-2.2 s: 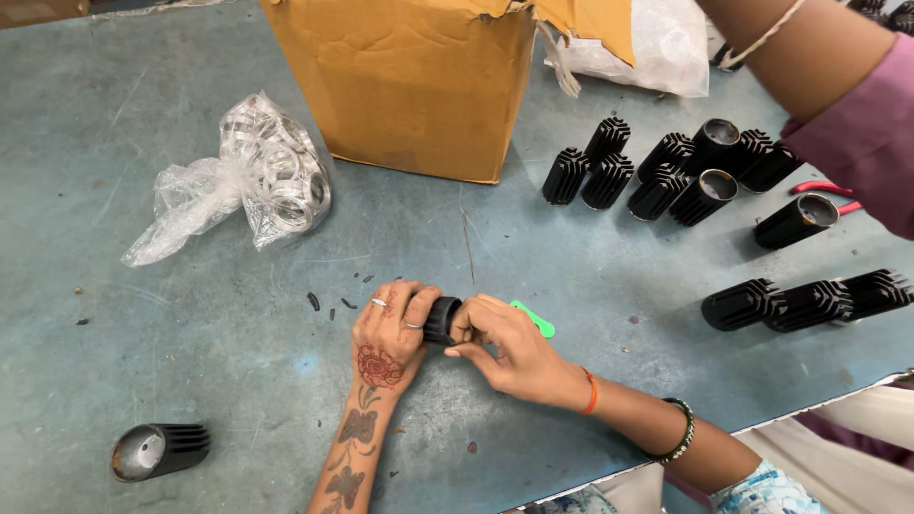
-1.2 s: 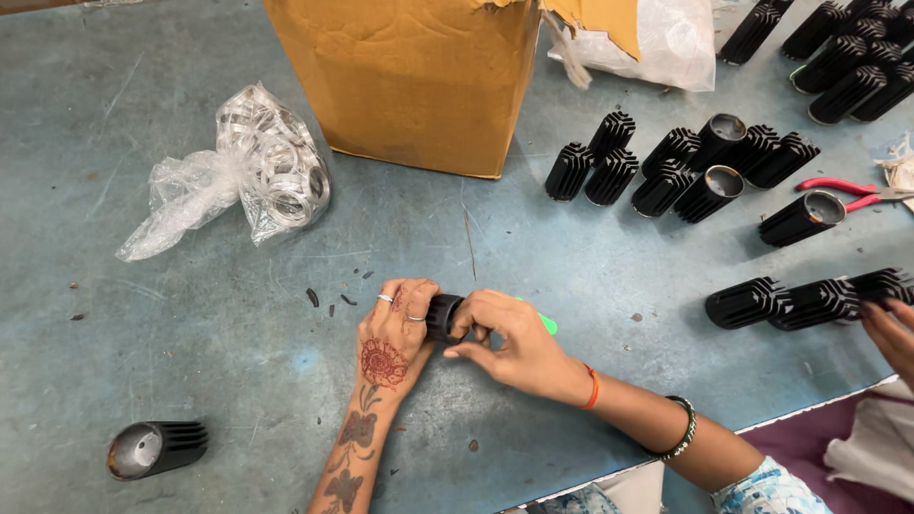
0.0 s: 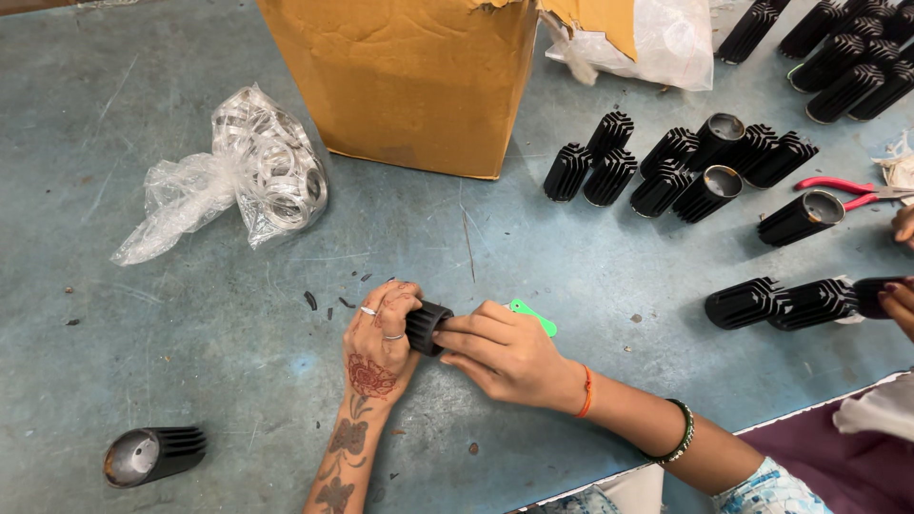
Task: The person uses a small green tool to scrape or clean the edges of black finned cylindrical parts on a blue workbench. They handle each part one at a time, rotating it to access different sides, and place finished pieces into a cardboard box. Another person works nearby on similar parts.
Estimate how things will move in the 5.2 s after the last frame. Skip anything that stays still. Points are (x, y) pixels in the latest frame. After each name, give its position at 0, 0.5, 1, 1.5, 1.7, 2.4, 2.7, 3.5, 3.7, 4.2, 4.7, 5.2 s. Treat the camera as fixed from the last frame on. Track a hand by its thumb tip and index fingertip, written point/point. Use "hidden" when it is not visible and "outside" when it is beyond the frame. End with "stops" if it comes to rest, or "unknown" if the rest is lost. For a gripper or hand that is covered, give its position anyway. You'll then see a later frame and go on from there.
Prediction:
black finned cylinder: (423, 326) (423, 324) (409, 328) (408, 326) (401, 316) (356, 298) (364, 295) (355, 299) stops
black finned cylinder: (878, 297) (878, 297) (878, 297) (878, 297) (878, 297) (878, 297) (878, 297) (878, 297) (637, 316) (576, 264) (453, 345) (452, 351)
small green-handled blade: (530, 316) (530, 316) (530, 316) (530, 316) (530, 316) (489, 315) (498, 309) (474, 311) (475, 311) (478, 311) (520, 310) (497, 294)
left hand: (418, 311)/(411, 300) (414, 315)/(412, 296) (398, 334)/(411, 290) (398, 331)/(411, 287) (413, 334)/(398, 282) (381, 303)/(342, 264) (385, 294)/(351, 256) (595, 340)/(606, 272) (597, 339)/(605, 291) (474, 235)/(485, 205) (457, 343)/(417, 297) (422, 314)/(416, 317)
right hand: (448, 362)/(443, 339) (451, 361)/(446, 338) (435, 363)/(438, 353) (433, 361)/(440, 342) (434, 359)/(428, 331) (475, 307)/(487, 285) (505, 300)/(508, 293) (471, 316)/(471, 298) (471, 318)/(474, 297) (482, 312)/(471, 297) (498, 275)/(476, 256) (477, 294)/(468, 287)

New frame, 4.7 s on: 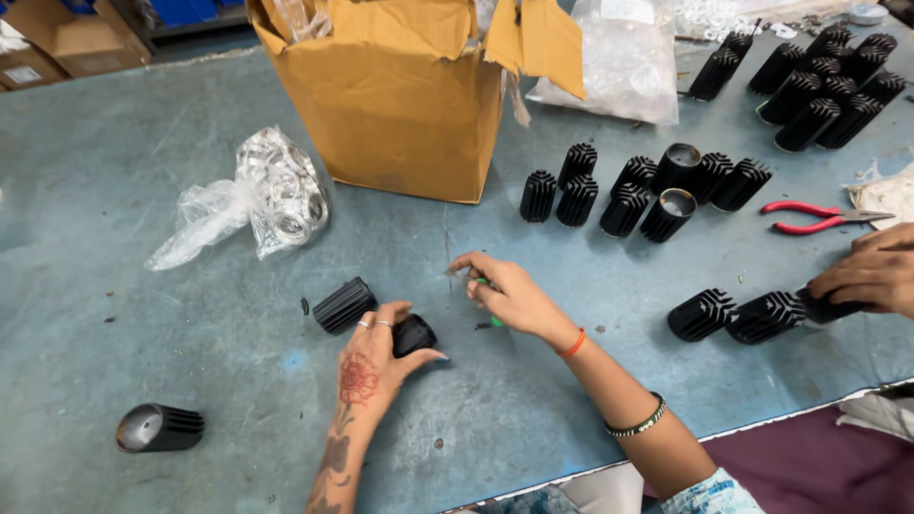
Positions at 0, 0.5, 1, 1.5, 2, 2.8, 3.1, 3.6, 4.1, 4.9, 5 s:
small green-handled blade: (494, 321) (472, 305) (469, 317) hidden hidden (479, 329) (481, 334) (467, 333) (453, 333) (475, 353) (482, 364)
left hand: (438, 352)/(403, 308) (406, 323)/(402, 327) (394, 317)/(408, 335) (396, 314)/(417, 335) (401, 312)/(422, 335) (412, 302)/(414, 321) (411, 293)/(412, 322) (402, 292)/(418, 327) (403, 290)/(423, 326) (390, 286)/(424, 327) (388, 287)/(424, 326)
right hand: (477, 290)/(459, 273) (458, 307)/(450, 301) (482, 332)/(455, 325) (451, 373)/(433, 357) (456, 358)/(454, 340) (478, 335)/(466, 328) (482, 342)/(478, 336) (464, 346)/(448, 332) (457, 342)/(453, 331) (463, 346)/(461, 338) (465, 349)/(463, 342)

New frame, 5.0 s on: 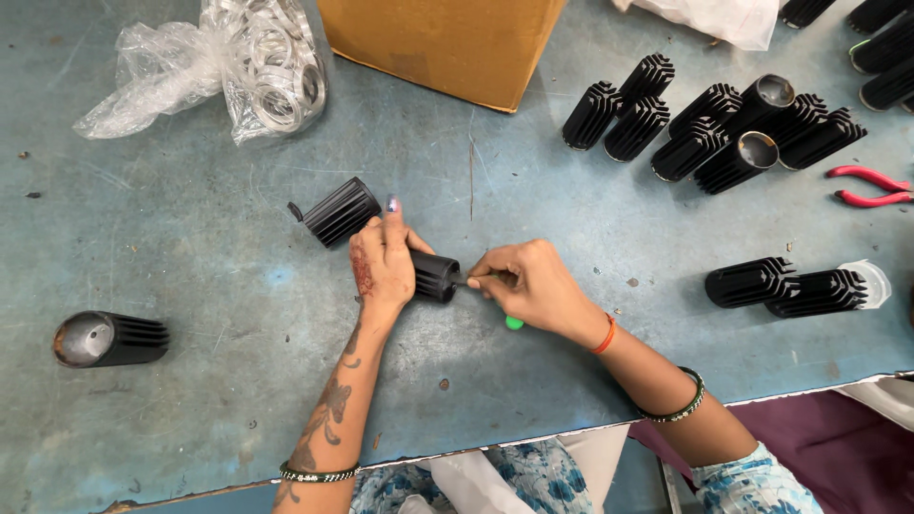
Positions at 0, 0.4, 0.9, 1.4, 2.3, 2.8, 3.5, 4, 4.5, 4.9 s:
black finned cylinder: (428, 276) (428, 281) (439, 277) (492, 414) (502, 422) (501, 415) (498, 423) (491, 422) (493, 410) (496, 411)
small green-handled blade: (496, 303) (496, 274) (468, 283) (539, 451) (530, 478) (529, 490) (522, 492) (527, 501) (522, 439) (537, 488)
left hand: (396, 201)/(428, 251) (403, 217)/(420, 254) (446, 244)/(438, 251) (504, 393)/(498, 390) (509, 392)/(504, 395) (507, 390)/(503, 393) (511, 414)/(508, 402) (495, 437)/(498, 401) (506, 430)/(500, 388) (509, 429)/(502, 389)
right hand: (476, 283)/(474, 275) (478, 274)/(478, 267) (470, 285)/(471, 276) (534, 446)/(540, 433) (524, 447)/(530, 445) (520, 456)/(522, 450) (508, 460)/(504, 459) (510, 470)/(512, 458) (520, 448)/(526, 444) (519, 453)/(523, 447)

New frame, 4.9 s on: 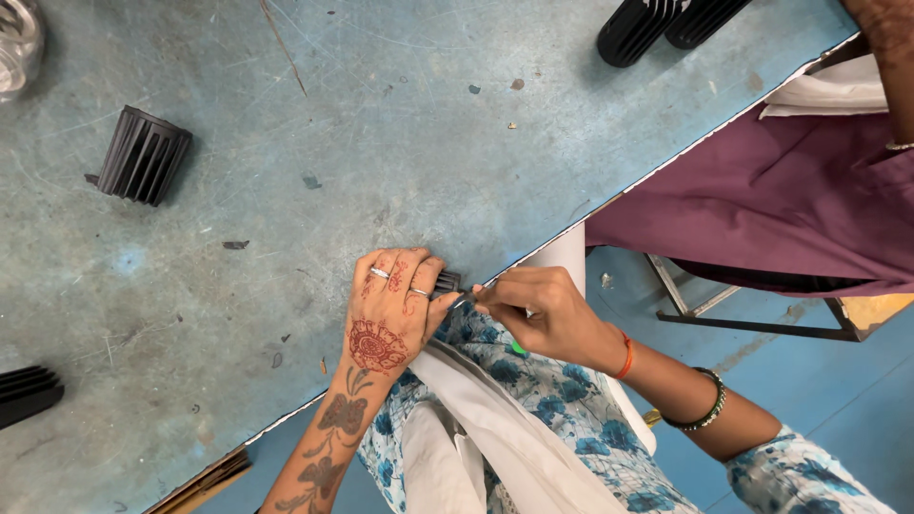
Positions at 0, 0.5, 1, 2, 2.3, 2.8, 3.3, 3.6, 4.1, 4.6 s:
black finned cylinder: (441, 284) (440, 281) (439, 289) (437, 297) (435, 301) (427, 306) (427, 303) (424, 306) (414, 308) (413, 312)
small green-handled blade: (507, 331) (515, 332) (507, 331) (467, 290) (464, 293) (461, 294) (466, 291) (466, 302) (491, 344) (491, 354)
left hand: (461, 295)/(439, 262) (460, 292)/(439, 261) (453, 302)/(434, 266) (430, 275)/(428, 271) (435, 271)/(432, 265) (418, 278)/(414, 272) (412, 272)/(416, 275) (407, 270)/(413, 277) (389, 274)/(405, 275) (390, 281)/(406, 277)
right hand: (480, 310)/(481, 304) (477, 313)/(473, 304) (481, 311)/(475, 304) (480, 297)/(475, 289) (485, 301)/(469, 286) (481, 301)/(469, 290) (482, 302)/(477, 293) (471, 311)/(482, 309) (467, 324)/(462, 318) (461, 332)/(463, 336)

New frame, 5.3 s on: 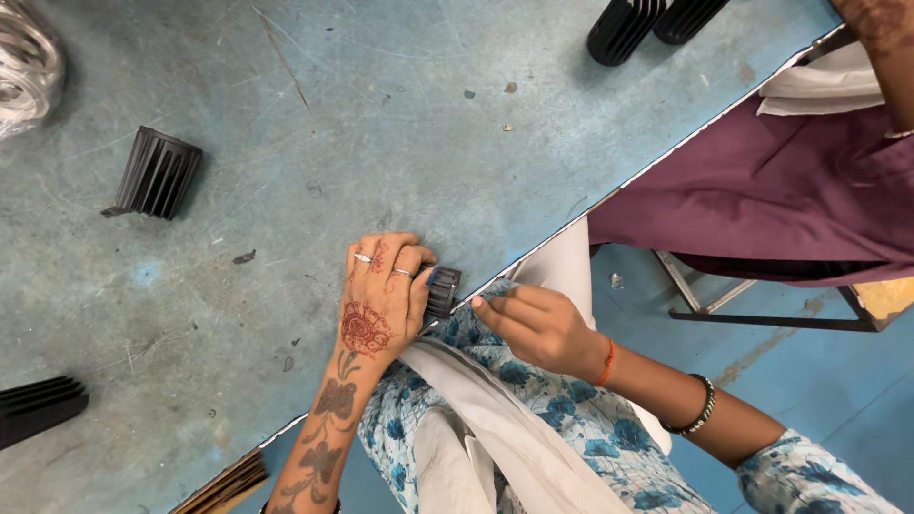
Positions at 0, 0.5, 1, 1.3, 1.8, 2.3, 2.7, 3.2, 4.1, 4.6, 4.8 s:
black finned cylinder: (436, 291) (438, 295) (431, 270) (437, 271) (437, 271) (426, 284) (418, 282) (419, 270) (422, 285) stops
small green-handled blade: (471, 304) (469, 293) (474, 276) (473, 268) (474, 266) (504, 307) (502, 311) (464, 260) (493, 321) stops
left hand: (431, 272)/(429, 257) (431, 276)/(430, 263) (429, 262)/(425, 238) (431, 258)/(437, 234) (425, 232)/(434, 243) (405, 242)/(426, 255) (392, 241)/(419, 249) (392, 230)/(421, 237) (392, 241)/(423, 251) (385, 241)/(419, 249) (384, 245)/(417, 248)
right hand: (482, 311)/(478, 304) (482, 302)/(476, 291) (483, 284)/(483, 276) (482, 273)/(481, 267) (489, 280)/(480, 268) (480, 288)/(474, 284) (471, 289)/(468, 285) (472, 272)/(475, 266) (469, 300)/(473, 299) (466, 302)/(467, 299) (463, 300)/(461, 296)

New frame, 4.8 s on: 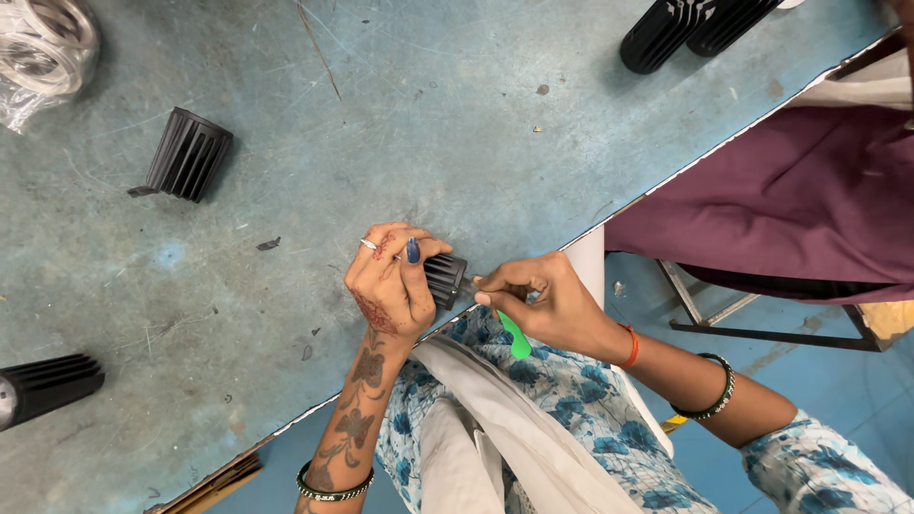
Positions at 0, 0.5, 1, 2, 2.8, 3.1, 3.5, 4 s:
small green-handled blade: (507, 324) (505, 320) (481, 269) (501, 322) (463, 279) (470, 264) (467, 283) (471, 279)
left hand: (409, 239)/(439, 245) (412, 244)/(436, 239) (423, 234)/(440, 236) (405, 252)/(431, 242) (431, 254)/(430, 241) (427, 228)/(434, 242) (405, 243)/(425, 250) (434, 238)/(438, 249)
right hand: (481, 299)/(478, 294) (474, 298)/(472, 302) (484, 277)/(483, 265) (468, 305)/(468, 306) (481, 294)/(473, 282) (489, 275)/(479, 264) (475, 294)/(476, 289) (484, 293)/(467, 276)

